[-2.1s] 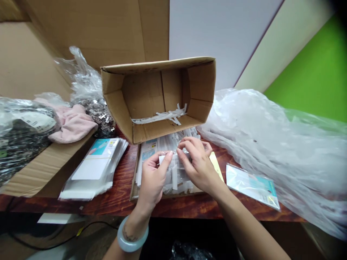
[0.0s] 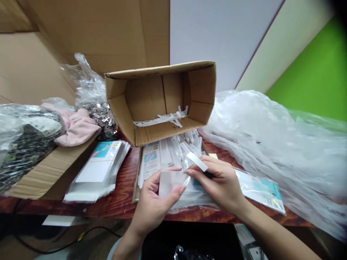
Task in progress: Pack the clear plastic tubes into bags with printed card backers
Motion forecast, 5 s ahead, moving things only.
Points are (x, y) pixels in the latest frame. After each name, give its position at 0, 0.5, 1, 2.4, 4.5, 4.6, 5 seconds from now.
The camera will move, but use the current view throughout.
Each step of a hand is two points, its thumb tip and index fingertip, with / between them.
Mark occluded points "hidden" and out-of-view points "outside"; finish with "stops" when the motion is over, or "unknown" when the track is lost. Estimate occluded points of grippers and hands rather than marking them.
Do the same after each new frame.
clear bag with printed card backer: (179, 185) (196, 188) (255, 198) (255, 198) (255, 198) (255, 198) (269, 201)
packed bag with teal and white card: (259, 191) (259, 191) (259, 191) (259, 191) (259, 191) (259, 191) (276, 188)
clear bag with printed card backer: hidden hidden (150, 165) (140, 155) (174, 165) (175, 165) (158, 161)
white adhesive liner strip: (197, 161) (206, 160) (246, 119) hidden hidden hidden hidden
bunch of clear plastic tubes: hidden hidden hidden hidden (193, 194) (186, 194) (180, 188)
left hand: (185, 185)/(180, 173) (193, 190)/(193, 198) (198, 197)/(196, 221) (120, 170)/(117, 167) (187, 175)/(181, 167) unknown
right hand: (189, 169)/(190, 175) (200, 169)/(199, 174) (236, 122)/(237, 134) (211, 170)/(204, 169) (199, 200)/(196, 194) (190, 212)/(182, 211) (228, 180)/(227, 164)

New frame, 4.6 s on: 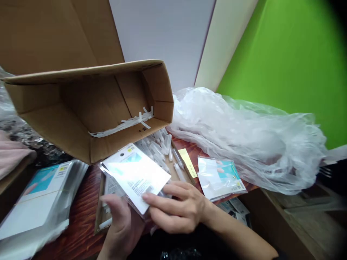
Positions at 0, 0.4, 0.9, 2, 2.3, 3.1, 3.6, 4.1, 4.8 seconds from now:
clear bag with printed card backer: (221, 179) (229, 179) (262, 215) hidden hidden hidden hidden hidden hidden
packed bag with teal and white card: (216, 163) (230, 169) hidden hidden hidden hidden hidden hidden hidden
clear bag with printed card backer: (136, 176) (120, 175) (120, 169) (118, 170) (120, 169) (122, 171) (125, 171) (136, 168) (134, 170)
bunch of clear plastic tubes: (153, 203) (150, 197) (154, 194) (153, 192) (154, 191) (156, 189) (157, 189) (166, 181) (161, 179)
right hand: (158, 223)/(149, 225) (197, 171)/(195, 157) (235, 187)/(227, 184) (193, 165)/(191, 167) (194, 165)/(191, 167) (193, 166)/(193, 168) (191, 166)/(192, 168) (187, 172)/(187, 176) (174, 177)/(173, 179)

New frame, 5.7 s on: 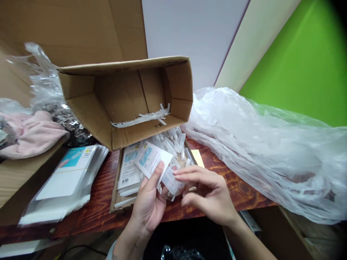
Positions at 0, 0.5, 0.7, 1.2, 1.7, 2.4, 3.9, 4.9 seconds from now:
clear bag with printed card backer: (153, 162) (167, 165) (165, 165) (167, 174) (164, 176) (163, 173) (164, 174) (155, 181)
white adhesive liner strip: hidden (179, 206) (179, 206) (190, 179) (173, 150) (166, 135) (166, 191) (155, 189)
bunch of clear plastic tubes: (171, 180) (169, 182) (167, 182) (164, 184) (164, 180) (163, 179) hidden hidden
left hand: (164, 166)/(164, 161) (184, 182)/(180, 176) (184, 182)/(180, 178) (144, 178)/(154, 182) (156, 164)/(157, 160) (150, 159)/(150, 153) (151, 174)/(159, 169) (150, 173)/(153, 170)
right hand: (181, 191)/(177, 182) (185, 179)/(180, 160) (183, 182)/(169, 169) (188, 170)/(183, 168) (173, 182)/(164, 167) (173, 151)/(168, 147) (164, 172)/(164, 164) (163, 168)/(159, 168)

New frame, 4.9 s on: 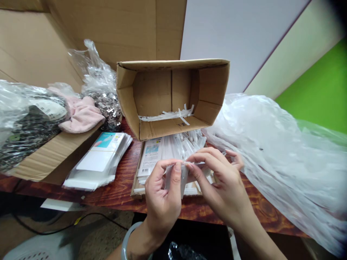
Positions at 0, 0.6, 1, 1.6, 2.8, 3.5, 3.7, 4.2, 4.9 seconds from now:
clear bag with printed card backer: (183, 175) (183, 172) (184, 172) (186, 155) (186, 162) (178, 171) (180, 173) (181, 162) (181, 158)
white adhesive liner strip: (183, 182) (182, 180) (184, 182) (179, 172) (181, 181) (177, 184) (178, 186) (179, 182) (233, 211)
left hand: (179, 166)/(183, 165) (178, 165)/(179, 164) (178, 166)/(180, 161) (171, 165)/(175, 159) (165, 162)/(169, 158) (169, 155)/(172, 156) (175, 154)/(171, 155) (181, 166)/(178, 155) (173, 162)/(166, 149)
right hand: (192, 164)/(189, 164) (192, 162)/(188, 159) (189, 163)/(187, 166) (186, 172)/(181, 162) (204, 161)/(209, 148) (183, 151)/(186, 156) (183, 151)/(189, 159) (188, 165)/(186, 154) (234, 190)/(238, 192)

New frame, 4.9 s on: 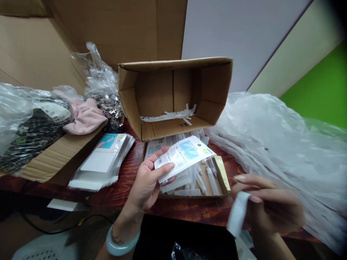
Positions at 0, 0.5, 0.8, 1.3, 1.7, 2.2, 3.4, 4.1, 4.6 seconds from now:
clear bag with printed card backer: (183, 158) (197, 160) (200, 165) (201, 172) (188, 182) (223, 183) (258, 186) stops
clear bag with printed card backer: (153, 149) (153, 149) (153, 149) (153, 149) (153, 149) (153, 149) (170, 157) (155, 143) (154, 143)
white adhesive liner strip: (238, 213) (223, 182) hidden hidden hidden hidden hidden hidden hidden
bunch of clear plastic tubes: hidden hidden hidden hidden hidden hidden hidden (204, 170) (216, 160)
left hand: (175, 162)/(168, 150) (185, 172)/(178, 154) (187, 177)/(180, 156) (182, 172)/(179, 160) (182, 184)/(189, 172) (204, 204)/(185, 234) (178, 175)/(176, 165) (157, 153)/(150, 142) (171, 159)/(165, 151)
right hand: (239, 191)/(244, 194) (202, 184)/(191, 181) (197, 191)/(198, 193) (199, 190)/(203, 204) (200, 168)/(200, 173) (228, 164)/(230, 172) (171, 157)/(182, 156) (202, 181)/(201, 171) (212, 163)/(212, 150)

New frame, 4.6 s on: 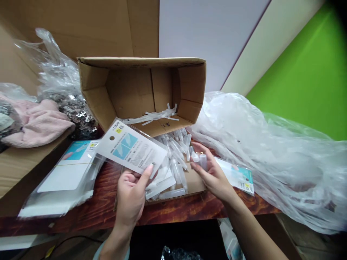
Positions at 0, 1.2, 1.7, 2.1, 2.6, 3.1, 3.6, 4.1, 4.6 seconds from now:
clear bag with printed card backer: (132, 149) (144, 159) (149, 165) (154, 165) (141, 162) (143, 161) (145, 159) (161, 160) (157, 165)
bunch of clear plastic tubes: (198, 159) (200, 157) (200, 161) (187, 166) (176, 168) (176, 168) (176, 166) (182, 166) (178, 167)
left hand: (154, 164)/(147, 156) (157, 157)/(149, 149) (160, 161)/(155, 152) (166, 165)/(160, 156) (158, 166)/(151, 155) (157, 165)/(150, 153) (157, 164)/(151, 152) (165, 164)/(162, 154) (163, 164)/(161, 153)
right hand: (195, 162)/(194, 149) (204, 145)/(200, 144) (202, 152)/(217, 147) (192, 161)/(187, 159) (208, 172)/(209, 174) (208, 171)/(207, 174) (209, 172)/(207, 173) (226, 161)/(224, 164) (198, 161)/(195, 162)

